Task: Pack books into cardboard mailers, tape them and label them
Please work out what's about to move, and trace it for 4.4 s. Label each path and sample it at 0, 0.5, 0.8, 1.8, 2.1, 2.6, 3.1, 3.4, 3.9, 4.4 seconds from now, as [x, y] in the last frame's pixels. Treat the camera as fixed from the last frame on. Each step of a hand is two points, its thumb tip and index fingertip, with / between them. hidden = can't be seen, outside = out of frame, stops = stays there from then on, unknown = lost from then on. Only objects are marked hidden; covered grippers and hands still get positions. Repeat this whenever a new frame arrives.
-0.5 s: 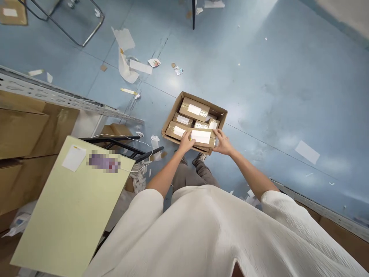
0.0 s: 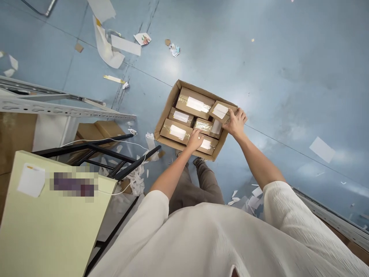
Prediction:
small taped cardboard parcel with white label: [224, 114] [223, 112] [221, 108] [223, 108] [222, 110] [222, 109] [223, 107] [222, 107] [222, 107] [219, 104]
left hand: [201, 137]/[203, 130] [198, 138]/[201, 133] [212, 141]/[217, 137] [218, 139]/[221, 131] [215, 141]/[219, 134] [213, 140]/[216, 134] [212, 140]/[216, 134] [212, 141]/[216, 136] [216, 130]/[221, 124] [216, 132]/[219, 127]
right hand: [220, 123]/[227, 108] [210, 116]/[214, 103] [216, 116]/[220, 100] [218, 116]/[219, 102] [218, 119]/[218, 107] [215, 118]/[218, 103] [217, 117]/[221, 100] [218, 115]/[222, 98] [219, 115]/[223, 96] [218, 114]/[219, 94]

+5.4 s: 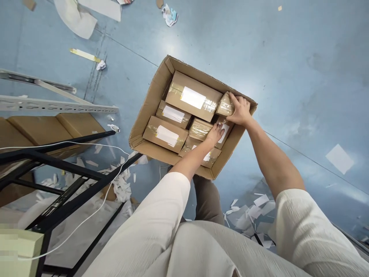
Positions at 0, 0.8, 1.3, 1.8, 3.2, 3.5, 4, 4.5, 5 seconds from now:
small taped cardboard parcel with white label: [231, 106] [229, 113] [231, 113] [235, 121] hidden hidden hidden hidden hidden
left hand: [219, 137]/[225, 131] [219, 138]/[224, 134] [208, 144]/[218, 137] [183, 169]/[187, 144] outside outside outside outside outside
right hand: [225, 118]/[229, 92] [221, 119]/[228, 98] [221, 124]/[225, 114] [225, 168]/[227, 157] outside outside outside outside outside

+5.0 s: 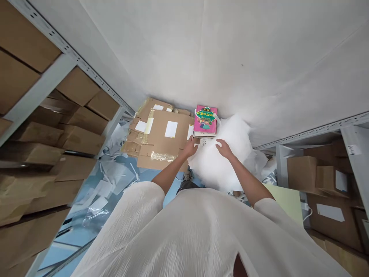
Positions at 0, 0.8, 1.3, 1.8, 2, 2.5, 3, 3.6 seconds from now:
pink children's book: [206, 120] [197, 121] [195, 123] [224, 141] [241, 160] [279, 225] [287, 239] [286, 233]
left hand: [198, 145]/[197, 137] [189, 130]/[187, 128] [187, 129]/[188, 126] [209, 146]/[210, 143] [225, 161]/[225, 158] [257, 213]/[257, 211] [264, 221]/[265, 220] [269, 221]/[273, 220]
right hand: [215, 144]/[214, 140] [206, 135]/[207, 131] [202, 136]/[201, 135] [228, 153]/[229, 153] [244, 172]/[245, 171] [270, 235]/[269, 234] [271, 244]/[270, 244] [273, 240]/[272, 241]

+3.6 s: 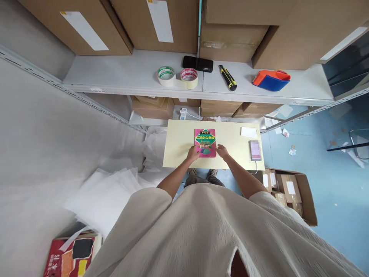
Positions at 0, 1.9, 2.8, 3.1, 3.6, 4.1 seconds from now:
pink children's book: [205, 143] [197, 140] [210, 139] [214, 136] [195, 139] [192, 141]
right hand: [213, 149]/[215, 145] [208, 149]/[208, 147] [218, 147]/[220, 144] [222, 141]/[221, 141] [204, 145]/[203, 146] [200, 159]/[198, 153]

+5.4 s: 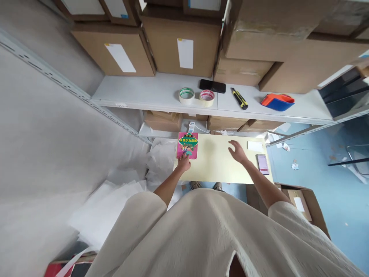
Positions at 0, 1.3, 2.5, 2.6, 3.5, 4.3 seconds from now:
orange and blue tape dispenser: [277, 102] [263, 137] [256, 163] stops
left hand: [189, 162]/[190, 155] [223, 168]/[223, 162] [212, 179]/[210, 172] [207, 185]/[204, 178] [165, 235]/[160, 224] [160, 239]/[153, 229]
right hand: [229, 148]/[227, 142] [265, 147]/[264, 144] [234, 160]/[232, 157] [227, 163]/[224, 160] [182, 208]/[179, 208] [152, 224]/[152, 216]

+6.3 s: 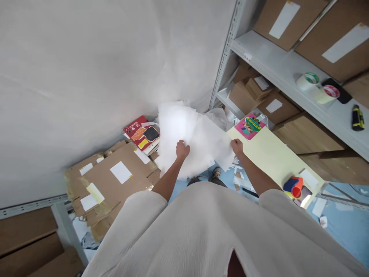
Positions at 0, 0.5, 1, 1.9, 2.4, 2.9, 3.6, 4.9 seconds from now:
pink children's book: [250, 126] [250, 126] [250, 126] [250, 126] [248, 123] [257, 125] [272, 128] [257, 147]
thin white foam sheet: [213, 142] [242, 143] [258, 152] [260, 150] [259, 145] [259, 145] [259, 145] [263, 151]
left hand: [186, 146]/[183, 141] [206, 145]/[201, 136] [242, 158]/[244, 152] [239, 144]/[244, 139] [236, 147]/[245, 139] [236, 147]/[246, 139] [239, 148]/[247, 143] [245, 151]/[249, 144]
right hand: [232, 142]/[233, 143] [258, 154]/[257, 155] [272, 161]/[269, 160] [264, 141]/[262, 141] [250, 130]/[251, 130] unknown

